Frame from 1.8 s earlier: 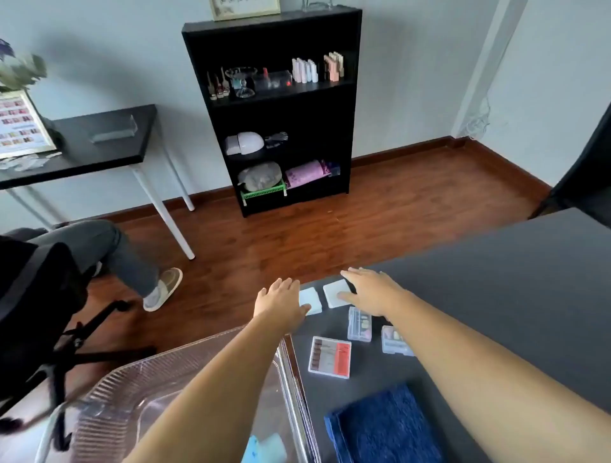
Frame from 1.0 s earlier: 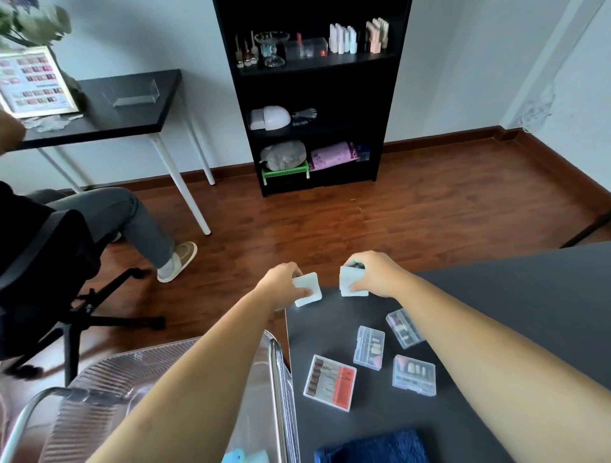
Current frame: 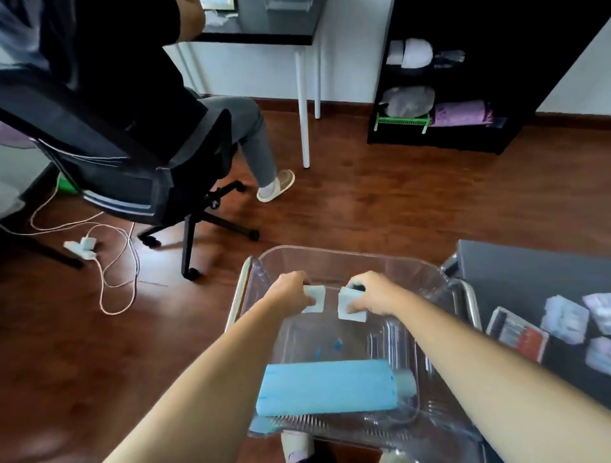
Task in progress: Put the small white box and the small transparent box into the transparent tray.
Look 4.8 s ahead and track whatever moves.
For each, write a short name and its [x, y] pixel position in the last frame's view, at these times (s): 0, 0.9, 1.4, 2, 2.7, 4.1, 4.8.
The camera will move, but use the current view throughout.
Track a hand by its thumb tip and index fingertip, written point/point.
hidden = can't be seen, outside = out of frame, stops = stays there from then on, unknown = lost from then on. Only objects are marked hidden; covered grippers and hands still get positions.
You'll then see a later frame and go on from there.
small white box: [312, 299] [302, 295] [291, 289] [286, 287] stops
small white box: [351, 304] [323, 296] [313, 294] [309, 290] hidden hidden hidden
clear box with red insert: [517, 336] [517, 336] [517, 336] [517, 336] [517, 336] [480, 285] [344, 301]
small transparent box: [600, 355] [600, 355] [600, 355] [600, 355] [600, 355] [562, 289] [381, 302]
left hand: [314, 299]/[307, 287] [304, 303]/[298, 286] [283, 305]/[291, 284] [282, 301]/[287, 279] [382, 259]/[382, 234] [482, 311]/[479, 270] [347, 317]/[343, 281]
right hand: [346, 312]/[345, 297] [328, 297]/[335, 284] [314, 300]/[322, 286] [313, 295]/[321, 279] [436, 251]/[442, 238] [557, 306]/[565, 278] [379, 312]/[379, 294]

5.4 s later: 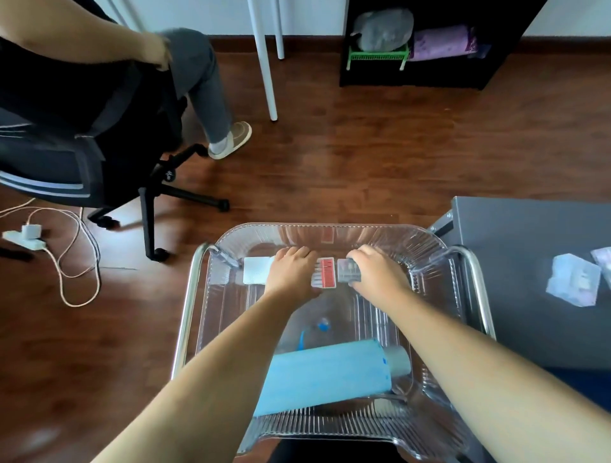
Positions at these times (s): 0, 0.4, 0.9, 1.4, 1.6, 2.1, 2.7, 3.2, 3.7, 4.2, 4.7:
small transparent box: [574, 280] [574, 280] [574, 280] [574, 280] [574, 280] [578, 276] [586, 245] [367, 238] [320, 273] [325, 266] [321, 267]
small transparent box: [604, 263] [604, 263] [604, 263] [604, 263] [604, 263] outside outside [452, 237] [363, 268] [347, 266] [350, 268]
left hand: [323, 288]/[316, 259] [321, 286]/[315, 256] [314, 275]/[308, 242] [458, 229]/[474, 172] [554, 249]/[565, 194] [597, 294]/[553, 254] [580, 258]/[569, 224] [378, 253]/[368, 212] [314, 283]/[317, 253] [318, 274]/[323, 243] [315, 273]/[317, 242]
right hand: [352, 280]/[349, 258] [349, 278]/[345, 253] [355, 267]/[349, 238] [539, 220]/[548, 179] outside outside outside [447, 250]/[445, 223] [363, 274]/[361, 249] [354, 274]/[349, 251] [357, 273]/[353, 242]

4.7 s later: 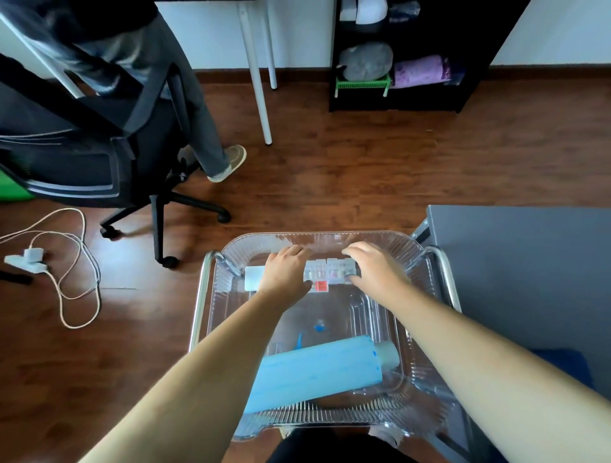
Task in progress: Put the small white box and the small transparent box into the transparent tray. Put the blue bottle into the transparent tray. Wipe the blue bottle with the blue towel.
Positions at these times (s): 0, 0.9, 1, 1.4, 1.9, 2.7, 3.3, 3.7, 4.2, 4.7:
light blue bottle: [316, 372] [324, 367] [325, 366] [323, 362] [326, 355] [326, 373] stops
dark blue towel: [565, 366] [565, 366] [565, 366] [565, 366] [565, 366] [565, 366] [565, 366] [565, 366] [565, 366] [552, 429]
left hand: [310, 277]/[311, 249] [312, 394]/[309, 339] [308, 397]/[308, 342] [298, 390]/[306, 339] [295, 391]/[294, 339] [328, 393]/[306, 337] [322, 325]/[327, 260] [495, 366]/[511, 304] [523, 384]/[505, 337] [525, 378]/[511, 357]
right hand: [348, 276]/[343, 248] [400, 359]/[381, 346] [402, 361]/[383, 344] [397, 356]/[378, 346] [396, 374]/[384, 339] [333, 391]/[330, 345] [400, 334]/[400, 283] [580, 393]/[586, 360] [573, 406]/[567, 348] [595, 394]/outside

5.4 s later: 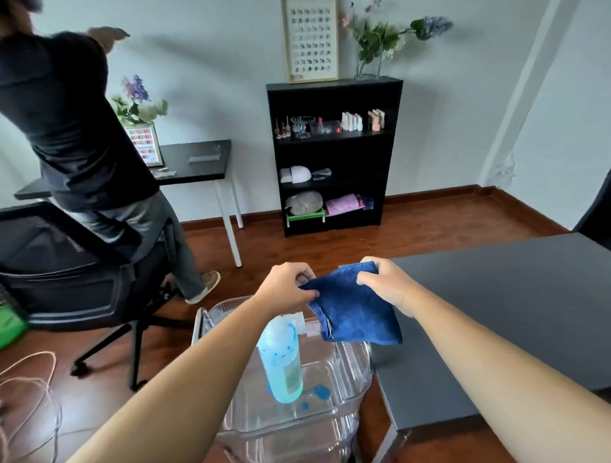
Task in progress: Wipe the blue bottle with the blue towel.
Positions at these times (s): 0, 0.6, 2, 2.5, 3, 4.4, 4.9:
dark blue towel: [355, 305] [313, 346] [295, 351] [293, 323] [281, 331] [281, 341] [281, 341]
left hand: [316, 294]/[315, 287] [287, 332]/[281, 312] [282, 331]/[278, 312] [282, 339]/[271, 314] [274, 336]/[269, 311] [273, 342]/[270, 316] [271, 341]/[271, 315]
right hand: [361, 281]/[370, 279] [311, 320]/[295, 309] [293, 321]/[282, 306] [301, 311]/[298, 293] [282, 319]/[267, 311] [283, 329]/[269, 317] [281, 325]/[270, 312]

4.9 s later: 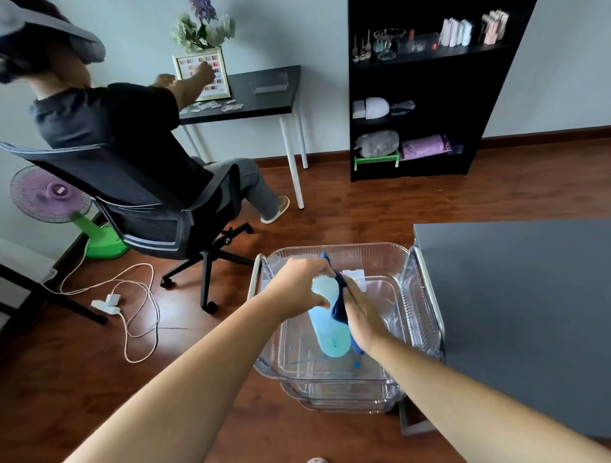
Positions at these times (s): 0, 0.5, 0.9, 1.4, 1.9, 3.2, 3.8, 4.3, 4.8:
dark blue towel: [340, 303] [358, 294] [338, 315] [343, 302] [356, 312] [338, 293] [349, 305] [333, 306] [335, 299]
left hand: [329, 304]/[331, 275] [341, 301]/[322, 270] [329, 303]/[330, 270] [329, 303]/[330, 271] [320, 304]/[330, 274] [326, 303]/[330, 270] [331, 294]/[318, 269] [322, 304]/[321, 272] [322, 304]/[326, 273]
right hand: [342, 287]/[331, 272] [369, 280]/[354, 271] [344, 303]/[332, 279] [338, 298]/[332, 276] [368, 288]/[354, 298] [340, 283]/[325, 269] [356, 290]/[343, 272] [328, 281]/[312, 273] [338, 282]/[321, 277]

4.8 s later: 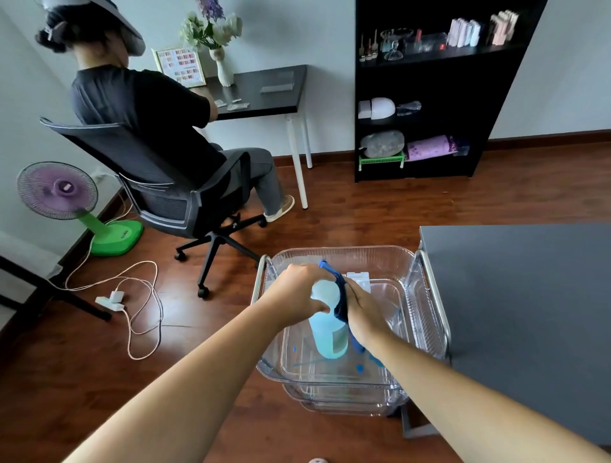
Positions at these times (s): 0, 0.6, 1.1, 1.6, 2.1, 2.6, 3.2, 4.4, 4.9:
light blue bottle: [328, 325] [329, 318] [329, 321] [328, 321] [326, 321] [325, 323] [322, 314] [334, 276] [335, 279]
dark blue towel: [341, 301] [355, 308] [341, 307] [344, 308] [346, 296] [340, 309] [346, 330] [344, 238] [340, 211]
left hand: [329, 306]/[332, 274] [331, 297]/[320, 272] [330, 303]/[328, 274] [330, 305]/[328, 274] [330, 303]/[318, 275] [329, 302]/[316, 277] [337, 329]/[308, 294] [326, 234]/[311, 201] [327, 226]/[331, 200]
right hand: [344, 283]/[327, 278] [365, 290]/[349, 278] [341, 285]/[325, 272] [345, 288]/[328, 286] [355, 283]/[341, 272] [344, 290]/[326, 287] [351, 321]/[345, 303] [331, 237]/[348, 190] [323, 225]/[329, 176]

